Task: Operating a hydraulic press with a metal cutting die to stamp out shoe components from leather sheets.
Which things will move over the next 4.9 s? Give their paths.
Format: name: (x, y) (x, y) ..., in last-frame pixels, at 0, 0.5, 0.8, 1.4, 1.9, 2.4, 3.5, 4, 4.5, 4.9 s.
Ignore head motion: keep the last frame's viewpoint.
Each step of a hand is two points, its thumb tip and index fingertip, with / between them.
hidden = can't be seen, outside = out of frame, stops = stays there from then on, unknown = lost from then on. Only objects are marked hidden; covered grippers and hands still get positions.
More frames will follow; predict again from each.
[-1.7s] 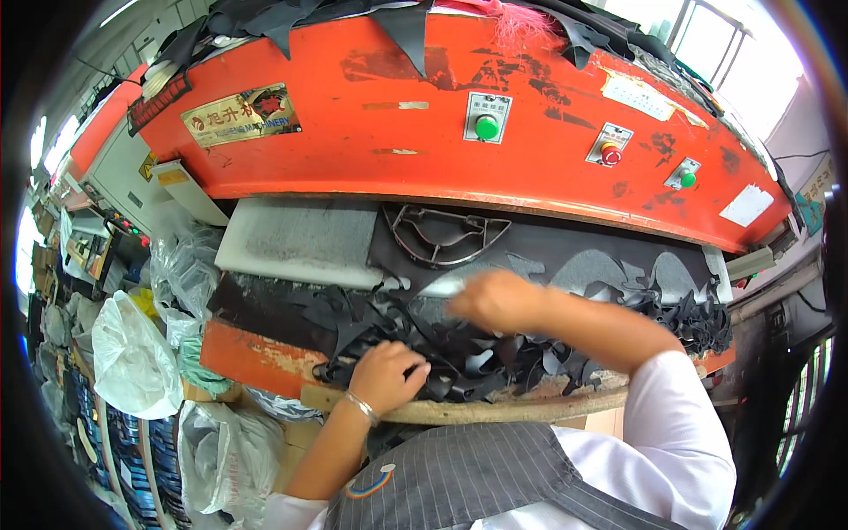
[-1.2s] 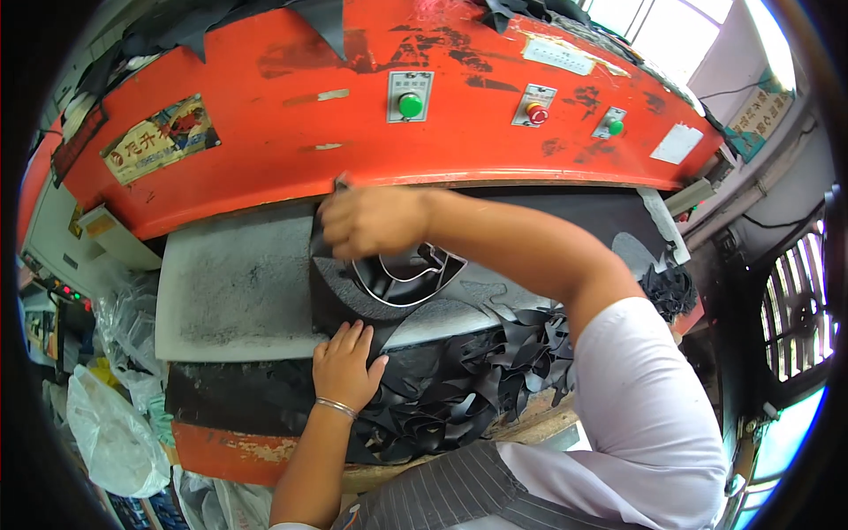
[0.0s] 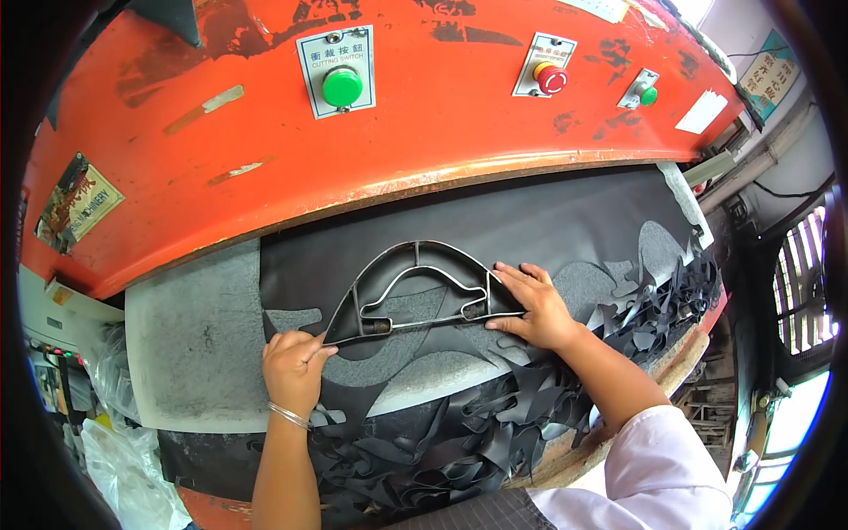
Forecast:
curved metal cutting die: (419, 294) (418, 293) (418, 293) (418, 293) (418, 293) (419, 281) (543, 255) (510, 256) (533, 253) (535, 267)
left hand: (330, 352)/(325, 343) (329, 355)/(315, 339) (451, 364)/(440, 355) outside/(449, 528) (459, 521)/(442, 519) (381, 272)/(365, 261) (530, 320)/(504, 304) (524, 328)/(511, 316) (531, 325)/(519, 311) (532, 320)/(517, 305)
right hand: (492, 329)/(496, 273) (513, 322)/(524, 262) (725, 176)/(727, 165) (533, 510)/(527, 488) (509, 512)/(505, 498) (467, 525)/(454, 500) (547, 234)/(548, 222) (502, 258)/(492, 238) (563, 288)/(571, 254) (564, 288)/(570, 248)

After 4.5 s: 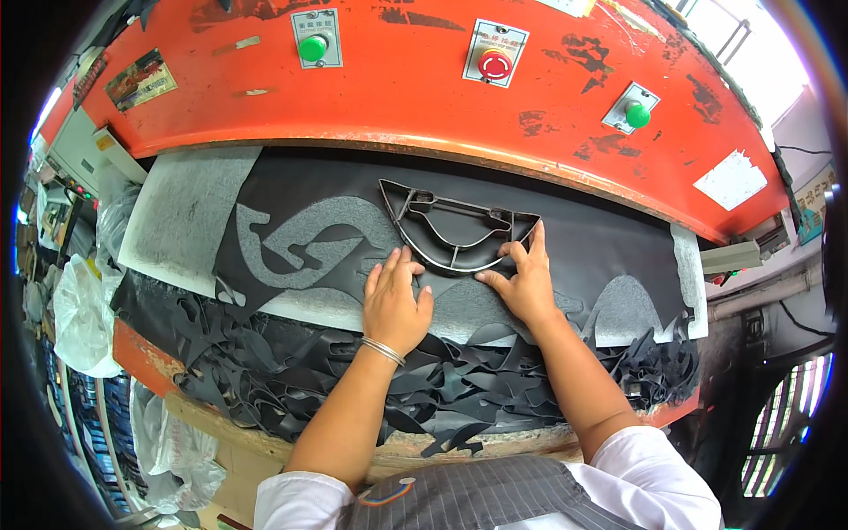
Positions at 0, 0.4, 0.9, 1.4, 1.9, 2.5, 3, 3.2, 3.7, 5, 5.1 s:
curved metal cutting die: (458, 229) (452, 239) (452, 239) (452, 239) (452, 239) (447, 227) (501, 211) (497, 213) (506, 207) (510, 218) (510, 218)
left hand: (425, 291)/(417, 271) (428, 288)/(418, 265) (268, 135)/(256, 158) (420, 475)/(413, 466) (423, 473)/(411, 463) (427, 311)/(423, 277) (411, 237)/(402, 213) (410, 225)/(408, 214) (410, 219)/(406, 212) (413, 215)/(408, 206) (415, 217)/(410, 206)
right hand: (480, 278)/(502, 250) (481, 279)/(503, 243) (667, 172)/(705, 171) (445, 486)/(446, 459) (483, 475)/(475, 456) (408, 225)/(409, 222) (547, 211)/(547, 207) (540, 214)/(541, 209) (554, 261)/(561, 224) stops

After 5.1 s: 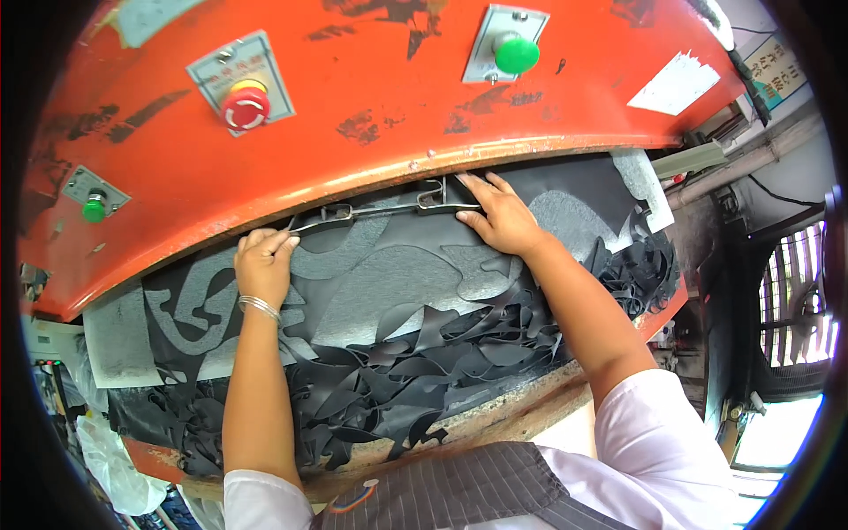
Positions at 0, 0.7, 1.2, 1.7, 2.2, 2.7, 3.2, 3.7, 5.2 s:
curved metal cutting die: (384, 203) (384, 203) (384, 203) (384, 203) (412, 269) (531, 422) (536, 438) (637, 440) (576, 305)
bunch of cut black leather pieces: hidden hidden hidden hidden hidden hidden hidden (538, 501) outside
left hand: (294, 244)/(287, 234) (141, 301)/(150, 328) (428, 484)/(421, 476) (442, 468)/(431, 472) (368, 476)/(358, 452) (482, 438)/(517, 428) (540, 463)/(533, 450) (472, 513)/(494, 515) outside
right hand: (462, 219)/(463, 178) (491, 199)/(513, 199) (454, 489)/(442, 471) (439, 297)/(444, 232) (466, 270)/(452, 224) (557, 415)/(539, 425) (575, 491)/(529, 426) (657, 470)/(628, 424) (514, 270)/(506, 222)

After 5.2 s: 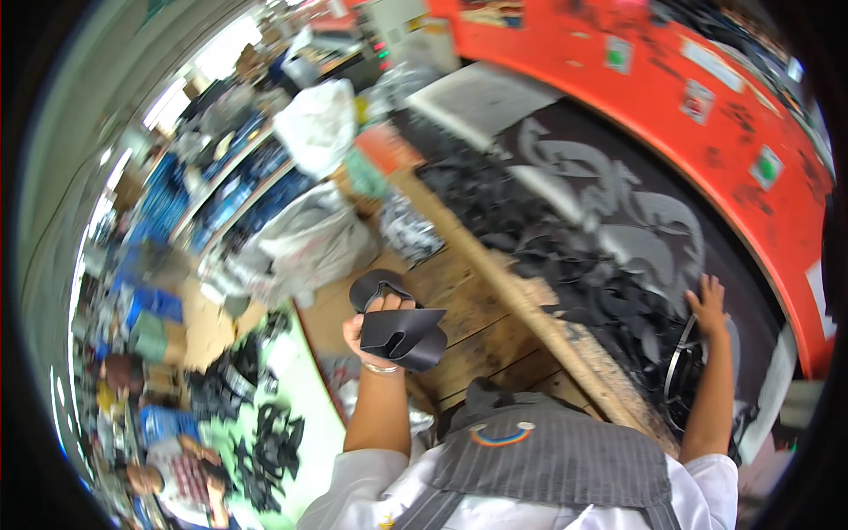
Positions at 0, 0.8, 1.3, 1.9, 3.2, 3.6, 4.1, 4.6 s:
curved metal cutting die: (684, 364) (661, 354) (644, 346) (723, 273) (707, 262) stops
bunch of cut black leather pieces: (398, 327) (325, 418) hidden hidden hidden hidden hidden hidden
left hand: (353, 320)/(372, 328) (294, 424)/(298, 419) (283, 408)/(274, 398) (663, 256)/(663, 245) (635, 129)/(634, 132) (581, 74)/(574, 87) (620, 345)/(617, 339) (642, 335)/(631, 326)
right hand: (687, 296)/(704, 276) (714, 362)/(727, 340) (632, 397)/(652, 374) (706, 307)/(721, 285) (727, 259)/(747, 252) (729, 215)/(741, 222) (617, 383)/(633, 360) (693, 331)/(691, 318)

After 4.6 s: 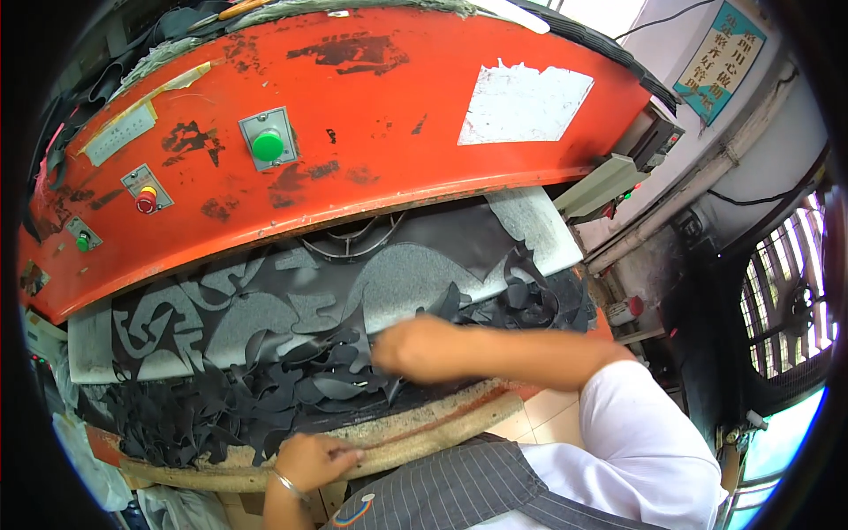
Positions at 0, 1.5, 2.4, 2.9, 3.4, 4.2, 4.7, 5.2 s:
curved metal cutting die: (351, 238) (393, 219) (395, 220) (424, 233) (424, 233) (424, 233) (387, 215) (433, 208)
left hand: (358, 453)/(345, 449) (317, 255)/(311, 250) (323, 250)/(318, 246) (126, 269)/(108, 272) (229, 402)/(231, 404) (368, 422)/(355, 430) (453, 287)/(450, 261) (461, 297)/(454, 276)
right hand: (394, 374)/(379, 364) (439, 238)/(442, 200) (445, 249)/(454, 212) (374, 284)/(398, 238) (353, 397)/(356, 371) (414, 379)/(413, 372) (369, 198)/(363, 193) (435, 188)/(435, 180)

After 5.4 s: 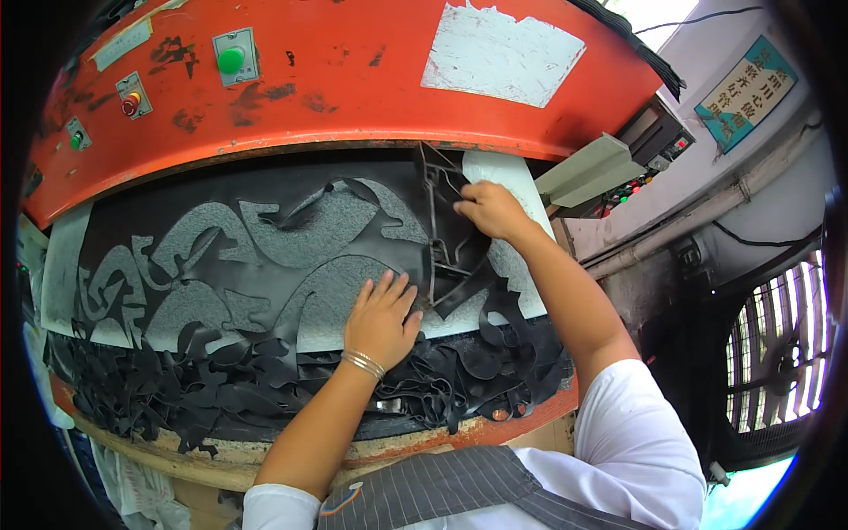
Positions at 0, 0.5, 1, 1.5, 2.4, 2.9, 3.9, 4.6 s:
left hand: (418, 316)/(411, 289) (450, 350)/(442, 325) (456, 363)/(450, 340) (456, 365)/(450, 344) (457, 372)/(447, 344) (186, 299)/(166, 264) (242, 463)/(240, 457) (294, 449)/(284, 451)
right hand: (455, 205)/(462, 199) (457, 216)/(460, 206) (472, 282)/(481, 254) (473, 284)/(481, 257) (468, 286)/(478, 256) (464, 291)/(493, 233) (309, 474)/(319, 450) (367, 420)/(372, 395)

